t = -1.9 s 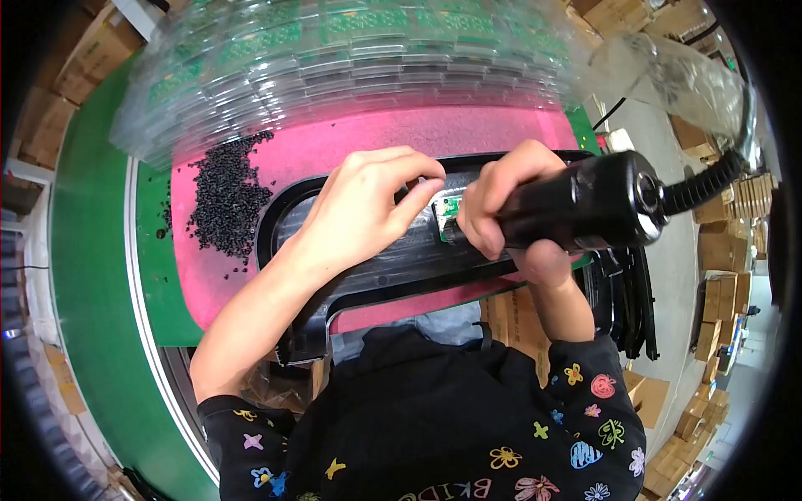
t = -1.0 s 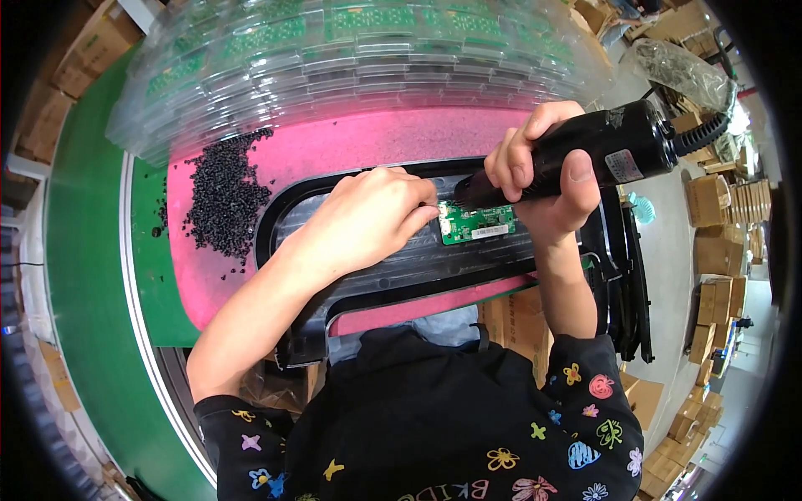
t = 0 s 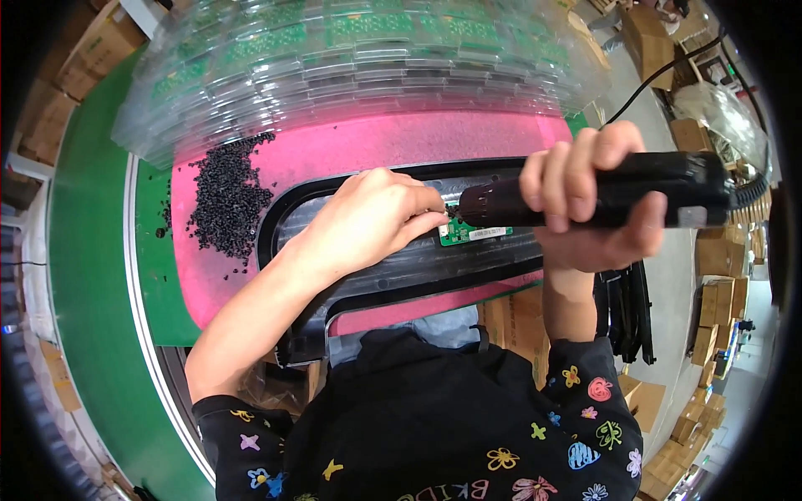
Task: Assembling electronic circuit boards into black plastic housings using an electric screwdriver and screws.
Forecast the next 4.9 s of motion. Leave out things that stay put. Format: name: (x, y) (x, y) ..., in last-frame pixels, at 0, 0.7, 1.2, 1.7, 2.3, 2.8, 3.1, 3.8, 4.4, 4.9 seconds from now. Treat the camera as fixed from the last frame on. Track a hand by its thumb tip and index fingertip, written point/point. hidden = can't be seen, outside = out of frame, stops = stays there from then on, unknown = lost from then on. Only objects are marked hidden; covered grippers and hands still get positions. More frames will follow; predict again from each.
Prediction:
black electric screwdriver: (595, 192) (630, 196) (621, 202) (609, 169) (536, 115) stops
black plastic housing: (420, 261) (420, 261) (420, 261) (420, 261) (450, 250) (449, 248) (444, 258) (62, 360) hidden hidden
black plastic housing: (637, 307) (637, 307) (637, 307) (637, 307) (637, 307) (637, 307) (637, 307) (637, 307) (637, 307) (646, 285)
green circuit board: (474, 228) (474, 228) (474, 228) (474, 228) (477, 231) (458, 239) (469, 242) (51, 385) hidden hidden
left hand: (437, 221)/(431, 208) (453, 257)/(449, 178) (408, 167)/(406, 148) (233, 182)/(229, 214) (322, 340)/(316, 356) (311, 317)/(320, 288) (320, 369)/(331, 352) (151, 454)/(132, 412) (98, 342)/(97, 312) (237, 144)/(200, 105)
right hand: (673, 206)/(607, 153) (628, 197)/(610, 164) (609, 202)/(597, 172) (625, 154)/(594, 139) unknown

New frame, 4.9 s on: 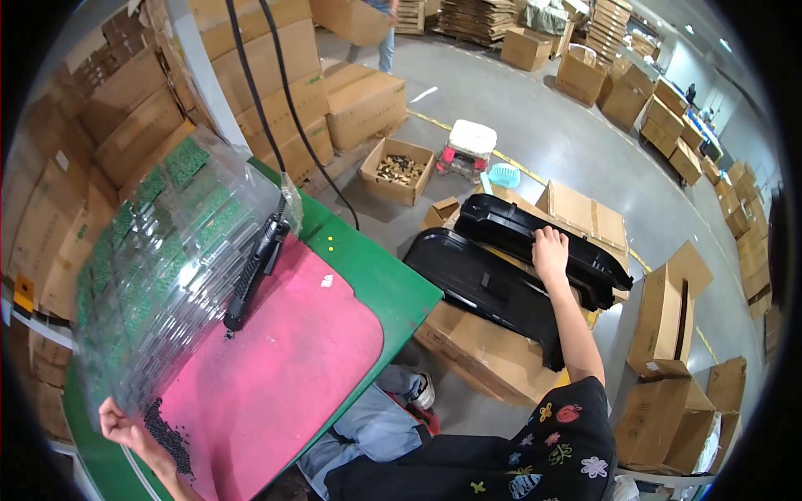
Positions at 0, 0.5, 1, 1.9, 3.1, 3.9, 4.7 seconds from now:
black electric screwdriver: (256, 272) (256, 272) (256, 272) (256, 272) (256, 272) (256, 272) (206, 287)
black plastic housing: (541, 245) (506, 205) (260, 421) (238, 429) (273, 415) stops
green circuit board: hidden hidden hidden (95, 300) (275, 395) (276, 396) (268, 391)
left hand: (130, 426)/(111, 410) (174, 400)/(176, 395) (220, 416)/(210, 405) (196, 413)/(175, 398) (265, 431)/(246, 404) (266, 430)/(246, 403) (252, 411)/(237, 394)
right hand: (533, 246)/(537, 232) (522, 264)/(519, 253) (269, 425)/(260, 410) (93, 321)/(73, 263) (312, 391)/(282, 363) (314, 390)/(278, 358) (199, 277)/(205, 260)

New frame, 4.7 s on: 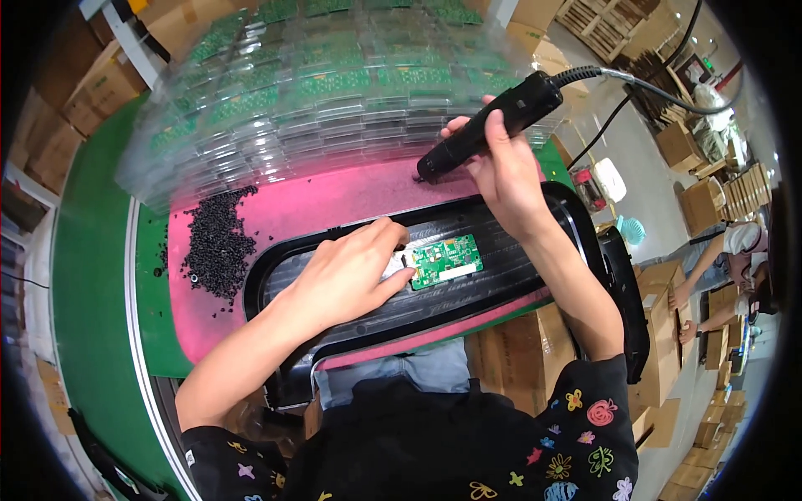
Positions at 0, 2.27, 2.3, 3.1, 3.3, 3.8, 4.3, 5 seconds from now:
black electric screwdriver: (489, 125) (575, 281) (579, 282) (571, 187) (564, 182) (556, 183) (540, 263) (510, 207)
left hand: (406, 272)/(398, 244) (419, 290)/(418, 276) (420, 290)/(418, 276) (412, 295)/(409, 282) (411, 292)/(404, 283) (409, 290)/(402, 277) (417, 286)/(416, 277) (397, 243)/(393, 245)
right hand: (497, 112)/(483, 102) (647, 354)/(600, 260) (650, 353)/(602, 259) (581, 188)/(540, 165) (569, 185)/(528, 166) (550, 195)/(514, 169) (650, 326)/(593, 240) (508, 234)/(474, 187)

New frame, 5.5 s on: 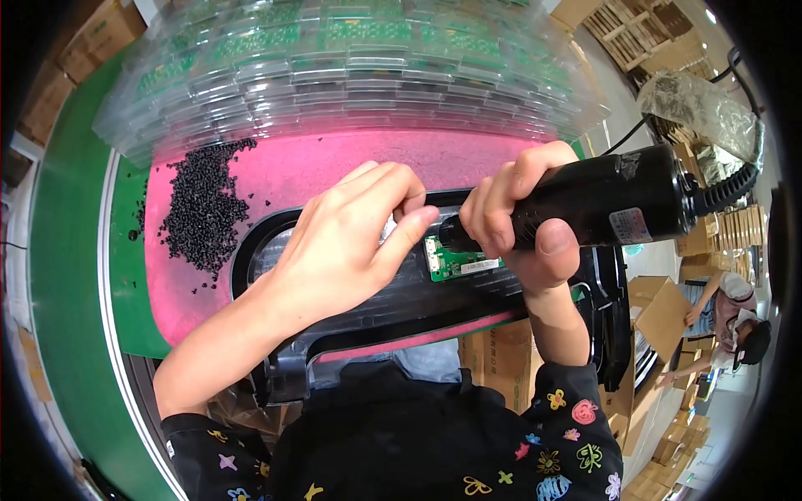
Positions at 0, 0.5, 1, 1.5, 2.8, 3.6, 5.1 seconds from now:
black electric screwdriver: (576, 203) (564, 170) (628, 281) (587, 259) (621, 295) (620, 232) (529, 148)
black plastic housing: (420, 291) (420, 291) (420, 291) (420, 291) (420, 291) (420, 291) (393, 278)
green circuit board: (461, 259) (461, 259) (461, 259) (461, 259) (461, 259) (461, 259) (442, 261)
left hand: (422, 210)/(394, 215) (414, 245)/(413, 230) (430, 277)/(434, 256) (422, 245)/(424, 236) (429, 277)/(438, 254) (414, 254)/(421, 241) (234, 435)/(249, 368)
right hand: (529, 227)/(522, 171) (516, 214)/(486, 159) (704, 338)/(668, 256) (613, 303)/(553, 235) (690, 374)/(661, 276) (629, 248)/(587, 206) (657, 285)/(684, 282)

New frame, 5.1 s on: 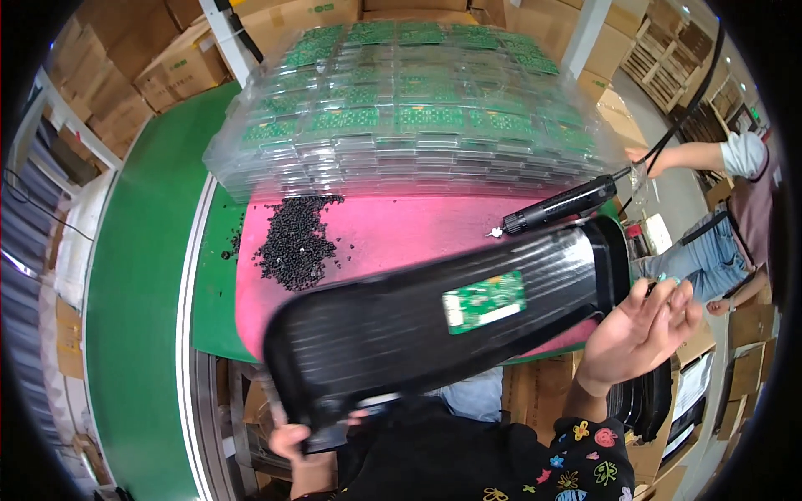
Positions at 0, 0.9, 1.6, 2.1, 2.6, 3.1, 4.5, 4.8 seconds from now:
black plastic housing: (445, 319) hidden hidden hidden (128, 429) stops
black plastic housing: hidden (652, 358) (621, 358) (620, 360) (607, 319) (458, 313) (455, 313) (469, 316)
green circuit board: (484, 302) hidden hidden hidden hidden (113, 404) stops
left hand: (286, 429)/(313, 379) (121, 355)/(129, 339) (260, 225)/(251, 230) (426, 228)/(395, 193) (391, 212)/(373, 184) (423, 267)/(415, 248) (431, 265)/(434, 241) (413, 276)/(414, 254)
right hand: (658, 308)/(683, 301) (513, 331)/(517, 330) (599, 361)/(610, 357) (605, 370)/(611, 370) (618, 379)/(620, 372) (500, 317)/(495, 290) (315, 67)/(305, 38) (307, 43)/outside

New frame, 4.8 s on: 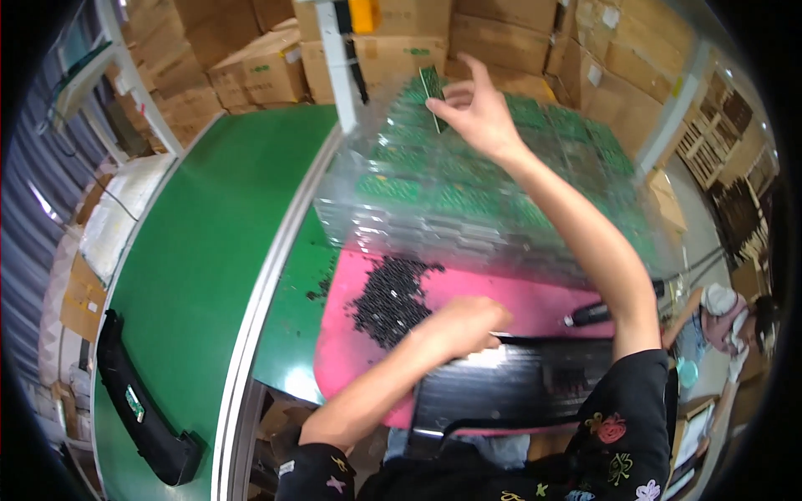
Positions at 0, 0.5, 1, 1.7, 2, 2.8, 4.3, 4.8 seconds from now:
black electric screwdriver: (601, 309) (601, 309) (601, 309) (601, 309) (601, 309) (617, 282) (668, 390) (666, 384)
green circuit board: (434, 98) (597, 307) (557, 374) (554, 373) (556, 371) (562, 369) stops
left hand: (493, 343)/(497, 324) (551, 342)/(561, 290) (527, 389)/(537, 358) (524, 391)/(538, 357) (533, 382)/(542, 344) (437, 313)/(446, 302) (579, 396)/(582, 384) (574, 388)/(577, 375)
right hand: (443, 108)/(466, 69) (601, 337)/(631, 268) (575, 393)/(584, 358) (573, 392)/(580, 354) (576, 391)/(586, 350) (643, 271)/(668, 256) (710, 422)/(700, 387) (709, 417)/(695, 380)

